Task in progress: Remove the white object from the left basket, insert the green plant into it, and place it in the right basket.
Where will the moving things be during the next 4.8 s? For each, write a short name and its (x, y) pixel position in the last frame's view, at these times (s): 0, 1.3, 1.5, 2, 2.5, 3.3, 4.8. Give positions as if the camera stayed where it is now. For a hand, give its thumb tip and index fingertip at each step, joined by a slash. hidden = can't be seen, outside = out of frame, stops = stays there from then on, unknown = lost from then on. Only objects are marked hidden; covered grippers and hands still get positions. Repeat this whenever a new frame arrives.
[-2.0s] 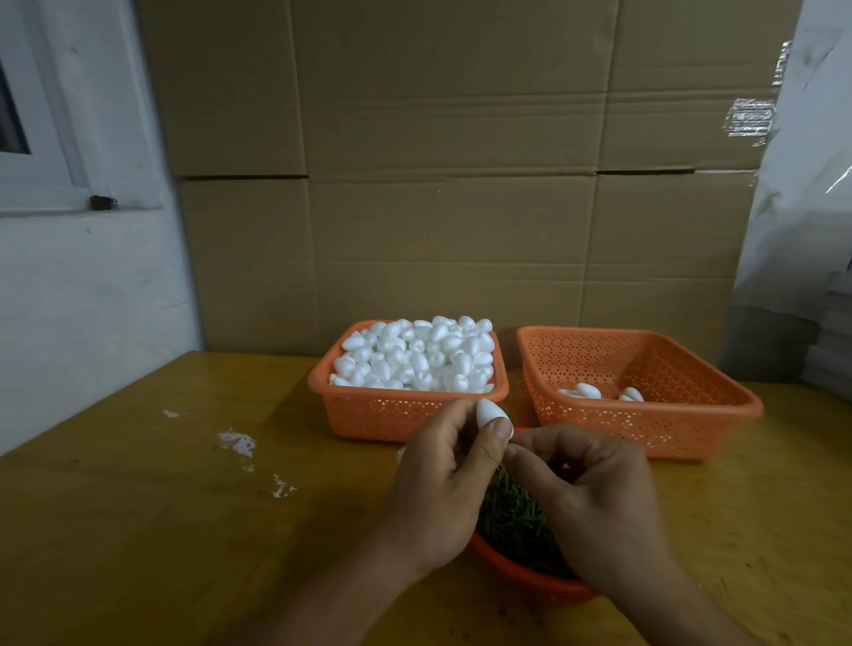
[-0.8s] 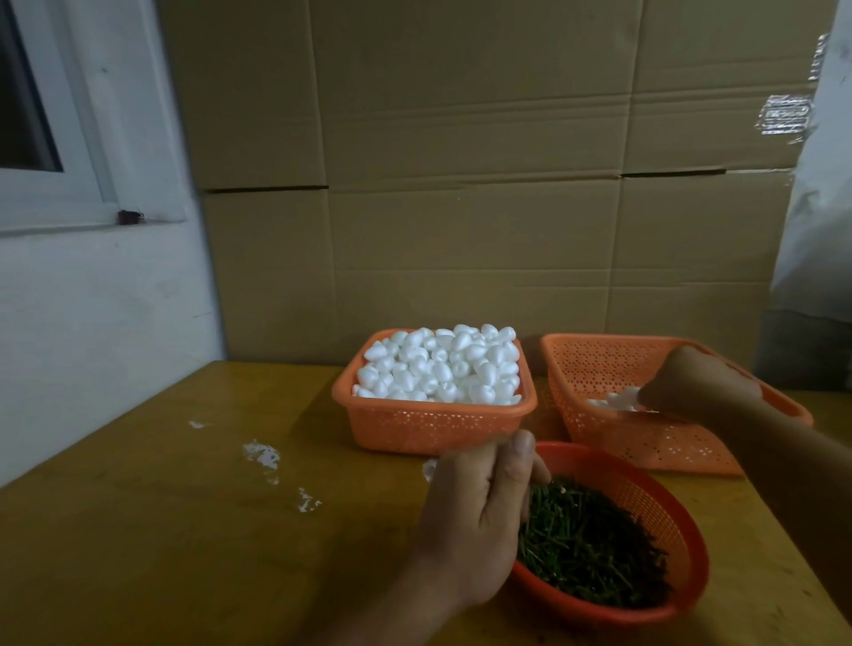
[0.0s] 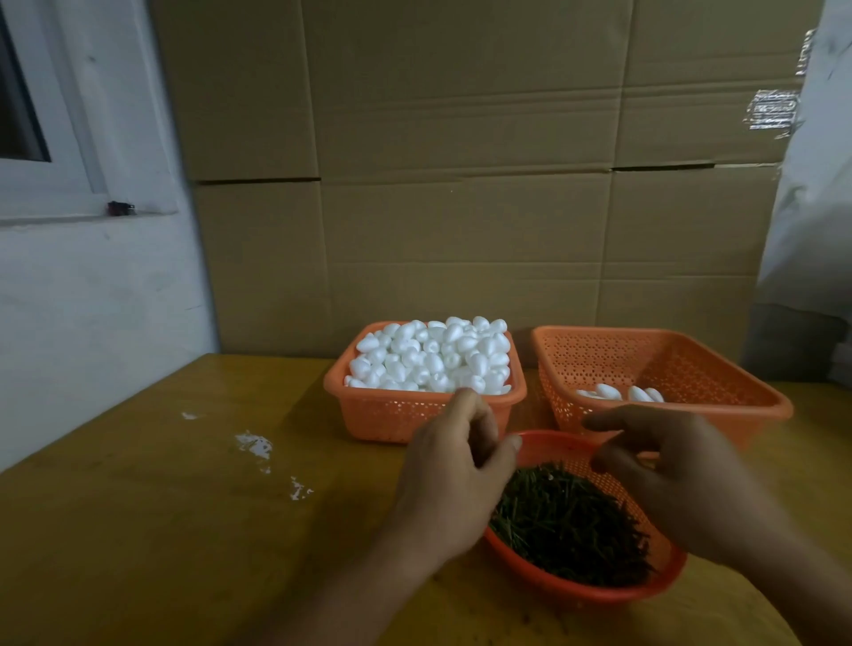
white foam bud: hidden hidden (455, 351) (506, 423) (537, 461) (509, 429) (530, 442)
left hand: (517, 437)/(495, 446) (459, 344)/(440, 349) (467, 360)/(456, 347) (510, 429)/(529, 402) (556, 487)/(566, 453) (504, 416)/(524, 418) (537, 426)/(537, 439)
right hand: (596, 449)/(573, 416) (573, 461)/(559, 449) (573, 463)/(557, 451) (569, 466)/(552, 454) (546, 541)/(567, 528) (567, 444)/(573, 469) (542, 465)/(535, 462)

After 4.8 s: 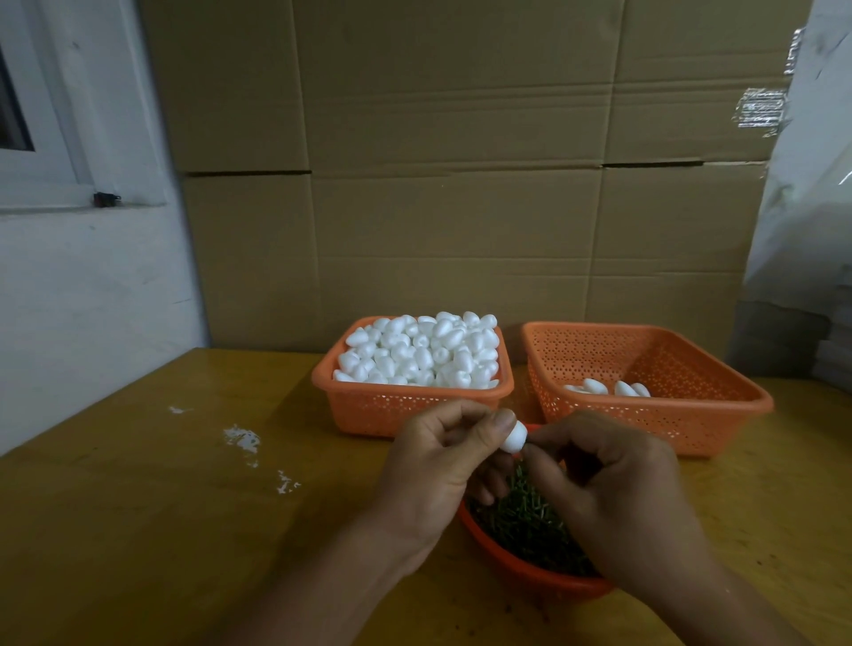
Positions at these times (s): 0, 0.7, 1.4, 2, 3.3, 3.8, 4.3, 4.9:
white foam bud: (511, 434) (509, 424) (590, 343) (596, 386) stops
white foam bud: hidden hidden hidden hidden hidden hidden (452, 342) (501, 420)
short green stem: (527, 444) (525, 443) (605, 354) hidden hidden hidden hidden hidden
left hand: (519, 419)/(520, 432) (515, 423)/(527, 426) (528, 441)/(524, 453) (516, 422)/(511, 481) (454, 370)/(456, 355) (461, 367)/(449, 358) (455, 349)/(453, 337) (495, 407)/(515, 399)
right hand: (524, 458)/(517, 455) (526, 444)/(519, 451) (603, 358)/(598, 377) (605, 377)/(628, 382) (561, 438)/(565, 454) (563, 440)/(564, 456) (558, 444)/(559, 458) (536, 477)/(564, 510)

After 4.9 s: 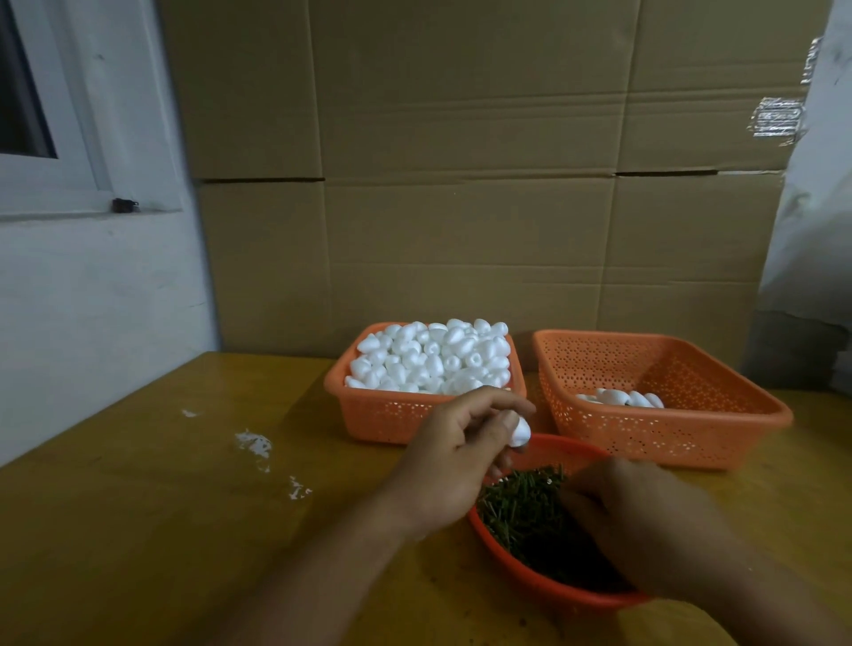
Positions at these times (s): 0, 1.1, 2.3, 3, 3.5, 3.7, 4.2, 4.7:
white foam bud: (516, 430) (496, 420) (517, 441) (527, 427) (531, 429) (528, 428) (582, 379) (629, 384)
short green stem: hidden (536, 469) (535, 445) (542, 448) (567, 424) (576, 415) (597, 394) hidden
left hand: (510, 417)/(531, 409) (495, 401)/(511, 427) (522, 403)/(527, 448) (538, 424)/(547, 439) (546, 421)/(544, 448) (546, 423)/(540, 452) (547, 438)/(546, 428) (551, 456)/(547, 455)
right hand: (551, 488)/(580, 523) (547, 467)/(531, 459) (539, 456)/(532, 443) (540, 456)/(540, 456) (540, 457)/(541, 468) (535, 457)/(536, 465) (592, 397)/(592, 406) (622, 385)/(662, 392)

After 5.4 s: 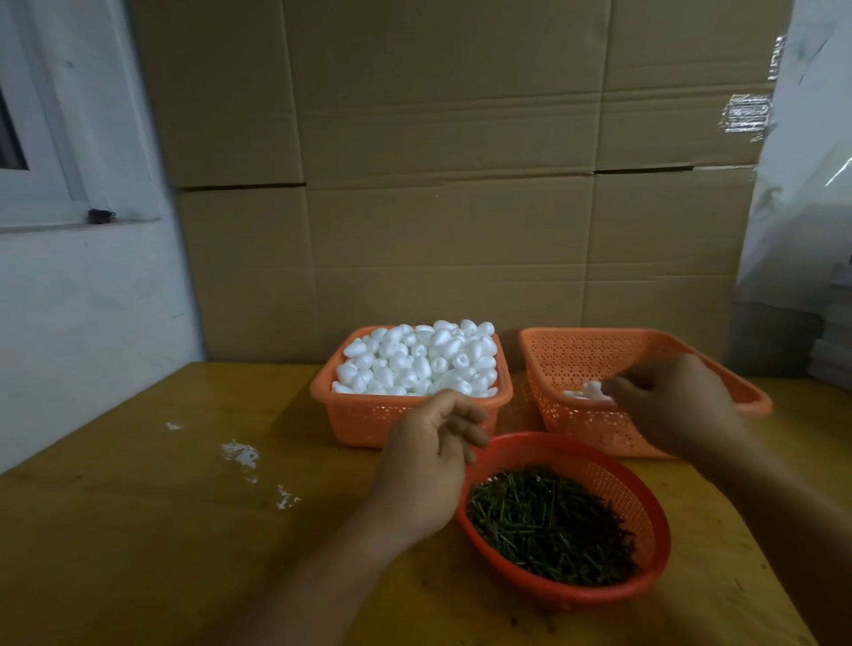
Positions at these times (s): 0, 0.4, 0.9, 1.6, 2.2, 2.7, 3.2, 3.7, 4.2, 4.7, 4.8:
white foam bud: hidden hidden hidden (437, 349) (490, 434) (517, 444) (496, 427) (494, 433) (494, 437) (504, 446) (505, 447)
left hand: (447, 434)/(488, 423) (432, 365)/(435, 367) (453, 379)/(437, 364) (440, 355)/(433, 347) (499, 435)/(501, 427) (527, 464)/(537, 432) (493, 422)/(510, 399) (489, 410)/(512, 437) (498, 407)/(516, 441) (509, 419)/(526, 456) (510, 419)/(524, 451)
right hand: (605, 381)/(618, 415) (562, 446)/(560, 465) (562, 451)/(563, 474) (556, 461)/(555, 477) (554, 475)/(545, 475) (525, 529)/(538, 529) (538, 494)/(542, 502) (538, 506)/(543, 512) (539, 466)/(544, 457) (531, 462)/(520, 453) (529, 464)/(520, 451)

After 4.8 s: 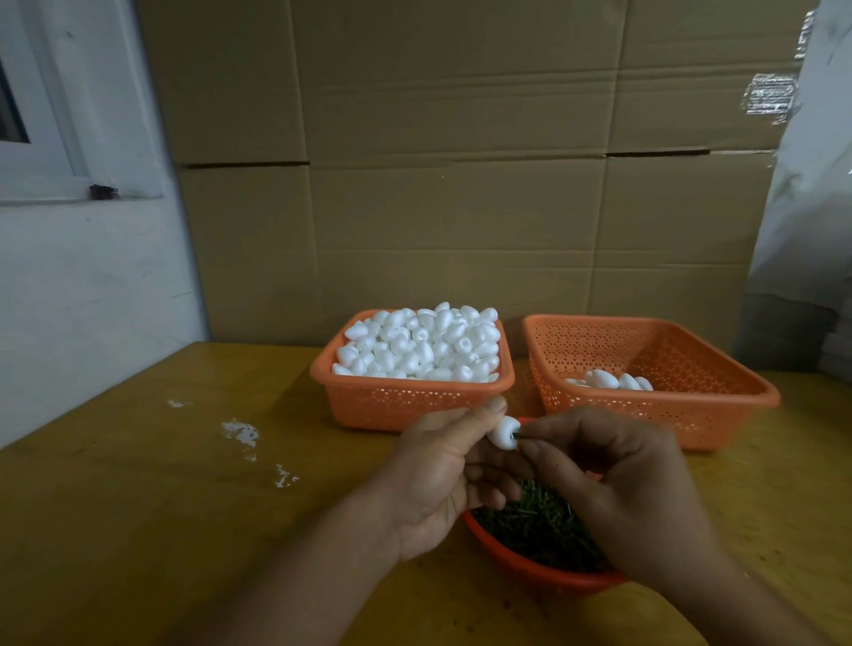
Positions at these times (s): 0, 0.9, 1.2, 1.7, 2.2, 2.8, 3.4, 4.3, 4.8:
white foam bud: (503, 432) (510, 422) (513, 411) (513, 411) (511, 409) (604, 339) (619, 369) (633, 378) (633, 378)
left hand: (509, 403)/(523, 436) (524, 406)/(511, 418) (529, 410)/(533, 423) (532, 411)/(531, 440) (527, 404)/(530, 436) (555, 448)/(545, 463) (554, 452)/(514, 484) (436, 353)/(436, 353) (456, 373)/(446, 346)
right hand: (527, 449)/(518, 436) (518, 450)/(520, 458) (520, 446)/(517, 455) (524, 447)/(519, 458) (520, 444)/(512, 451) (604, 349)/(611, 371) (607, 365)/(649, 362) (551, 420)/(563, 433) (550, 428)/(557, 439)

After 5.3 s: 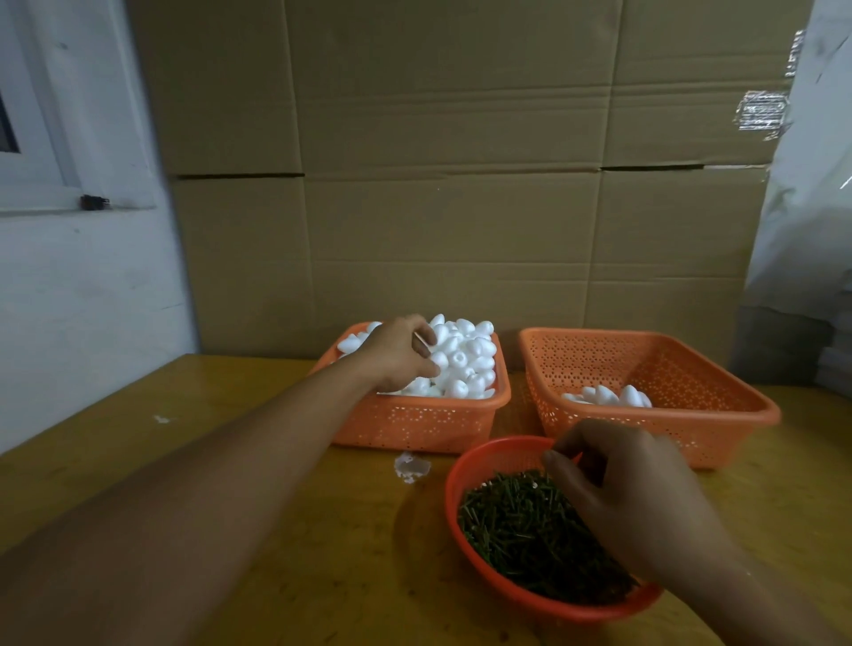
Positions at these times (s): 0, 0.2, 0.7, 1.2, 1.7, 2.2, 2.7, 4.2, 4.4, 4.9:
white foam bud: (438, 361) (451, 356) (499, 424) (518, 460) (515, 442) (480, 423) (484, 429) (502, 426) stops
left hand: (439, 370)/(436, 349) (449, 365)/(459, 346) (505, 432)/(523, 407) (520, 485)/(543, 451) (520, 433)/(524, 451) (479, 405)/(499, 423) (489, 401)/(500, 431) (514, 423)/(526, 433) (510, 421)/(520, 442) (515, 422)/(519, 453)
right hand: (541, 456)/(548, 467) (536, 462)/(548, 470) (525, 519)/(547, 513) (527, 544)/(539, 540) (532, 506)/(546, 518) (545, 431)/(542, 447) (528, 452)/(526, 435) (517, 456)/(516, 466) (513, 458)/(512, 470) (510, 457)/(509, 471)

